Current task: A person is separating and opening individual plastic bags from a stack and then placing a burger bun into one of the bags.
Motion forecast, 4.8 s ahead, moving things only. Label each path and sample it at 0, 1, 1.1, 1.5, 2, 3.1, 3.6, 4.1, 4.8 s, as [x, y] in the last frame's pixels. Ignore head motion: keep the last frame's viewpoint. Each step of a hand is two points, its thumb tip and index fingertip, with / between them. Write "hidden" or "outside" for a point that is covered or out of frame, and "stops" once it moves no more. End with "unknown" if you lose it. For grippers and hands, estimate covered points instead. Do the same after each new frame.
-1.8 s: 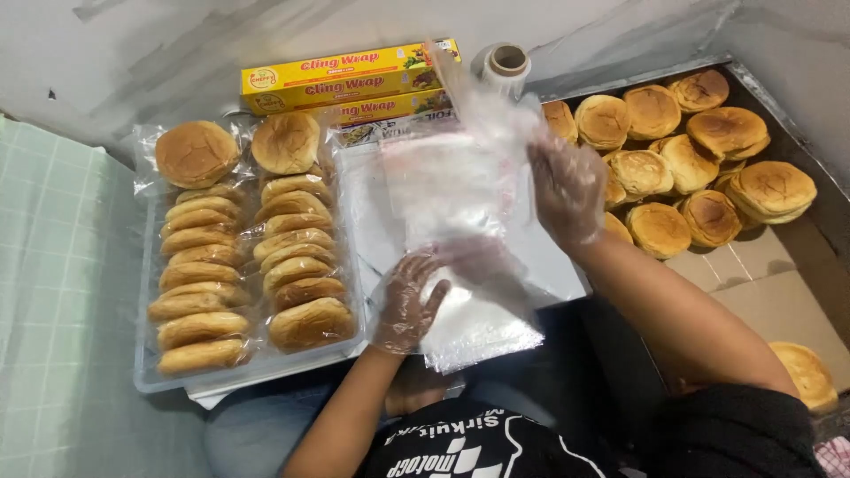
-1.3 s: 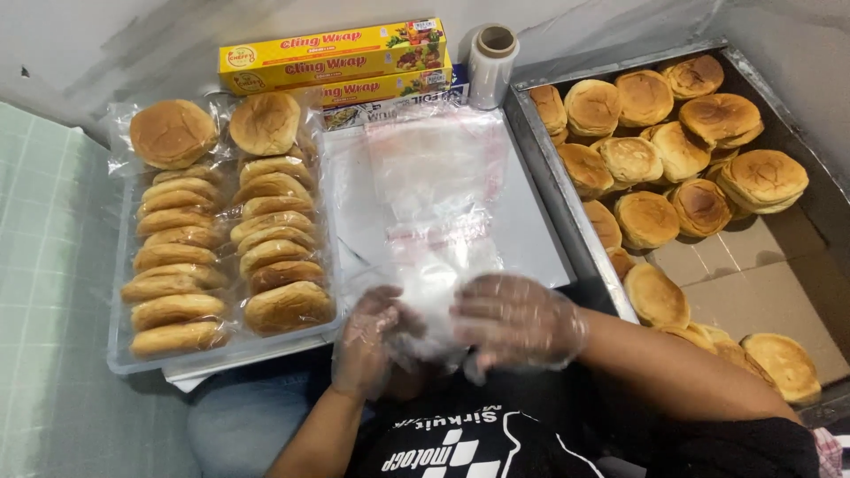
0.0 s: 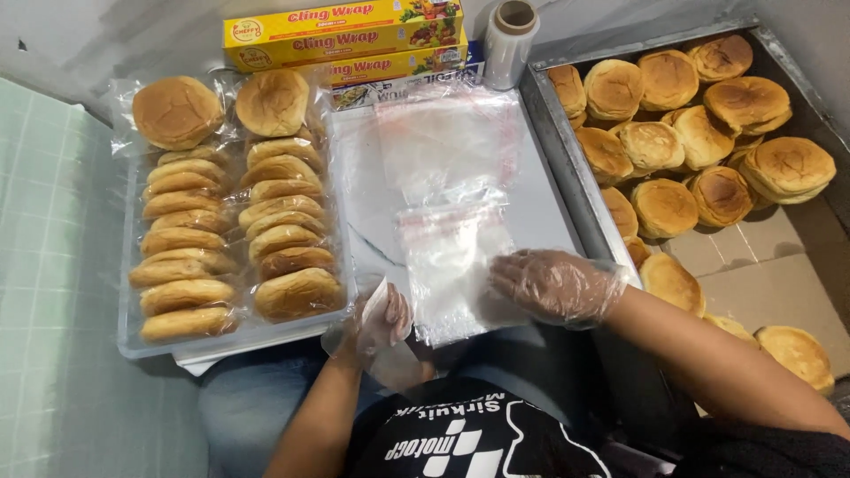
white paper sheet: [377, 319] [395, 325] [392, 324] [395, 318] [395, 328] stops
clear plastic bag: [445, 149] [445, 149] [445, 149] [446, 142] [447, 153] [459, 276] [465, 277] [465, 277] hidden
clear plastic bag: hidden hidden hidden hidden hidden [446, 151] [446, 151] [447, 153] [461, 272]
left hand: [366, 334]/[390, 318] [395, 286]/[410, 299] [385, 280]/[404, 301] [395, 279]/[410, 302] [384, 292]/[399, 306] [396, 293]/[402, 306] [381, 293]/[393, 306] [405, 314]/[399, 318] [401, 317]/[397, 320]
right hand: [526, 292]/[494, 278] [465, 192]/[456, 174] [448, 187]/[440, 173] [450, 151]/[449, 158] [444, 173]/[437, 169] [520, 320]/[505, 302] [467, 178]/[465, 161] [439, 180]/[443, 180] [510, 263]/[500, 248]

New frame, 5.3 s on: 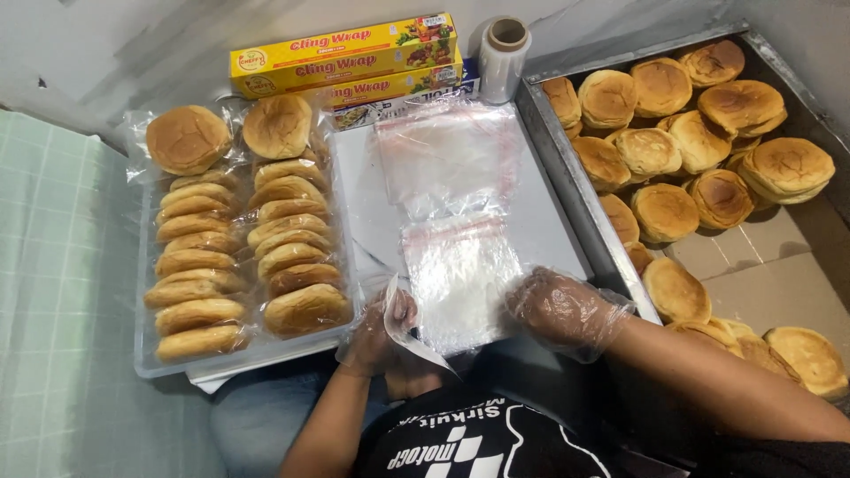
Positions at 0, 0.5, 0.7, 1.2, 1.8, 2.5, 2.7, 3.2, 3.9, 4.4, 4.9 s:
white paper sheet: [400, 335] [399, 336] [399, 338] [396, 336] [396, 328] [394, 329] [394, 328] [393, 310] stops
left hand: [406, 320]/[404, 326] [402, 321]/[410, 317] [404, 315]/[410, 313] [390, 291]/[406, 310] [379, 276]/[404, 303] [380, 297]/[392, 311] [380, 296]/[395, 309] [371, 289]/[397, 302] [392, 298]/[394, 299] [370, 288]/[394, 297] [393, 294]/[392, 302]
right hand: [519, 307]/[514, 304] [471, 252]/[465, 234] [462, 236]/[463, 218] [466, 234]/[463, 222] [485, 195]/[490, 196] [479, 240]/[487, 222] [479, 238]/[487, 231] [470, 229]/[472, 206] [493, 229]/[491, 209] [495, 243]/[490, 216] [484, 217]/[489, 198]

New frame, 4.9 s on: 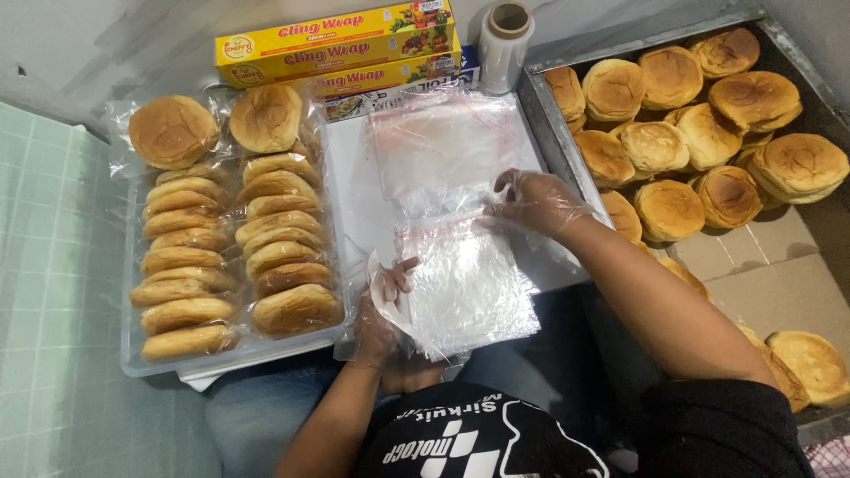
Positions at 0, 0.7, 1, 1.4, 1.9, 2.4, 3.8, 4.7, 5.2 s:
white paper sheet: [390, 311] [392, 331] [393, 332] [392, 329] [395, 329] [398, 331] stops
clear plastic bag: [442, 151] [447, 159] [446, 157] [446, 159] [450, 161] [466, 278] [463, 278] [469, 282] [469, 282]
left hand: [395, 295]/[393, 302] [397, 328]/[394, 312] [388, 321]/[393, 314] [389, 308]/[391, 312] [388, 301]/[391, 309] [379, 278]/[399, 309] [386, 289]/[393, 310] [392, 301]/[397, 310] [373, 306]/[398, 311]
right hand: [490, 214]/[495, 194] [434, 193]/[434, 178] [436, 169]/[439, 167] [449, 186]/[450, 176] [472, 158]/[473, 155] [518, 257]/[507, 245] [493, 309]/[487, 303] [442, 186]/[440, 179] [447, 156]/[446, 150]

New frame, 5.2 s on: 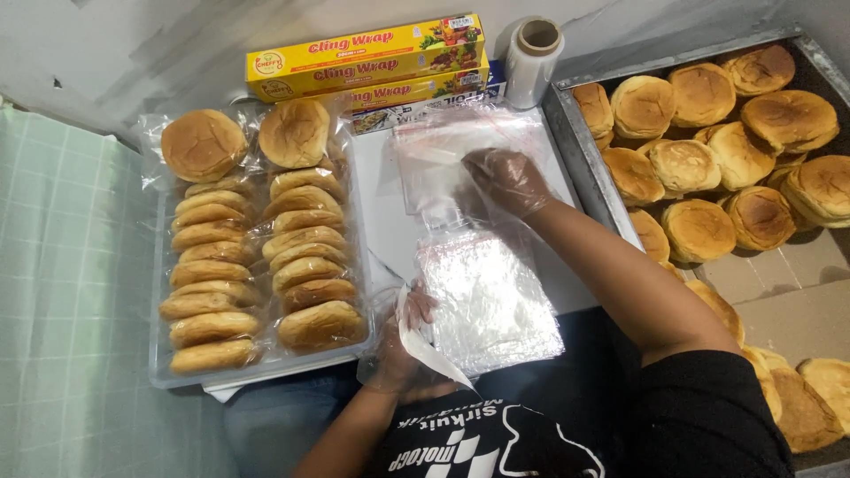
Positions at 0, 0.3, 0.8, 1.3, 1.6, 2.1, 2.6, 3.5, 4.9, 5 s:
clear plastic bag: [464, 162] [451, 168] [487, 299] stops
left hand: [392, 323]/[416, 328] [401, 310]/[415, 325] [383, 311]/[407, 328] [406, 307]/[411, 327] [385, 310]/[406, 327] [388, 310]/[408, 325] [402, 308]/[403, 325] [383, 309]/[415, 324] stops
right hand: [468, 171]/[467, 165] [500, 174]/[492, 172] [551, 313]/[537, 309] [547, 311]/[524, 301] [466, 284]/[456, 275] [440, 290]/[422, 268] [438, 285]/[430, 284] [430, 278]/[427, 279] [458, 283]/[464, 289] [452, 290]/[460, 293]

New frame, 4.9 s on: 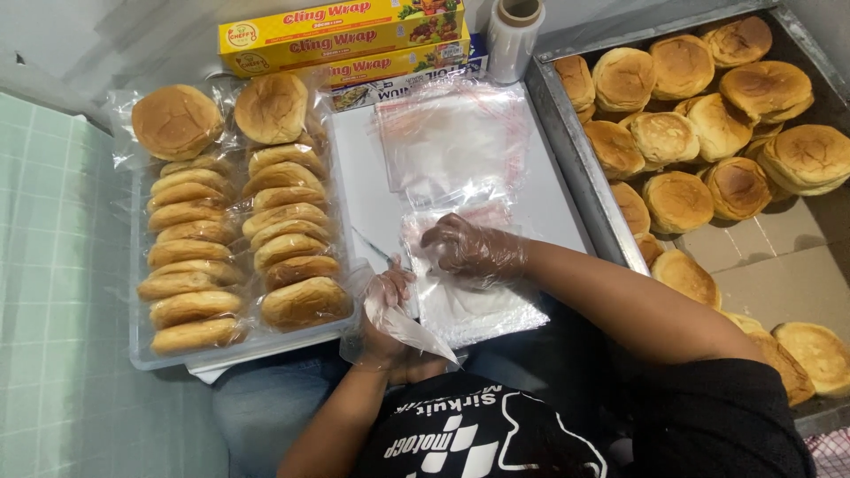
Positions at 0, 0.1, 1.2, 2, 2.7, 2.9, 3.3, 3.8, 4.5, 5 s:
white paper sheet: [404, 327] [404, 327] [403, 325] [406, 327] [396, 306] [399, 298] [406, 304] [394, 301] [391, 312] [390, 310]
left hand: [367, 293]/[397, 306] [368, 294]/[398, 305] [372, 298]/[399, 300] [383, 284]/[404, 302] [376, 290]/[399, 297] [385, 279]/[405, 291] [385, 273]/[414, 275] [375, 278]/[397, 285] [367, 291]/[389, 297] [364, 291]/[388, 296]
right hand: [444, 260]/[451, 266] [438, 267]/[446, 270] [421, 267]/[419, 261] [426, 265]/[409, 261] [511, 221]/[523, 223] [511, 233]/[519, 240] [512, 233]/[522, 244] [490, 181]/[497, 174] [443, 191]/[452, 156] [451, 192]/[445, 153]

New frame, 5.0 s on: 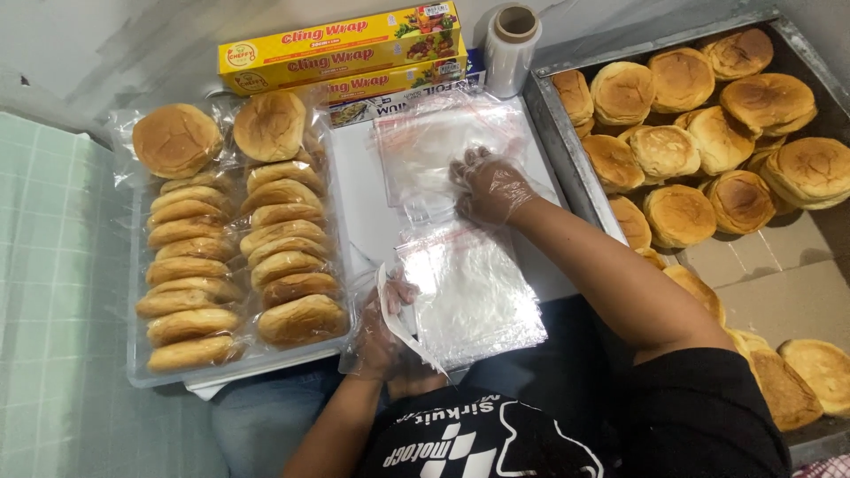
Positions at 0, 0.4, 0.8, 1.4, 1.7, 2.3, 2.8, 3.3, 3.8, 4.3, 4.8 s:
clear plastic bag: [449, 158] [442, 158] [441, 151] [445, 151] [468, 276] [471, 285] [478, 290] [478, 290] hidden hidden hidden
clear plastic bag: hidden hidden hidden hidden [454, 157] [454, 157] [455, 156] [452, 159] [467, 264] [468, 288] [478, 290]
left hand: [369, 305]/[392, 310] [367, 306]/[391, 311] [368, 309]/[394, 311] [371, 305]/[400, 305] [376, 308]/[398, 296] [374, 312]/[400, 303] [384, 314]/[382, 281] [370, 309]/[398, 296] [382, 307]/[394, 280] [374, 307]/[397, 291] [386, 303]/[394, 281]
right hand: [456, 204]/[450, 164] [466, 185]/[461, 160] [467, 149]/[467, 146] [499, 154]/[483, 147] [524, 284]/[483, 265] [533, 357]/[485, 302] [473, 200]/[471, 180] [480, 177]/[477, 173] [504, 189]/[471, 190] [504, 272]/[494, 264] [484, 161]/[492, 185]

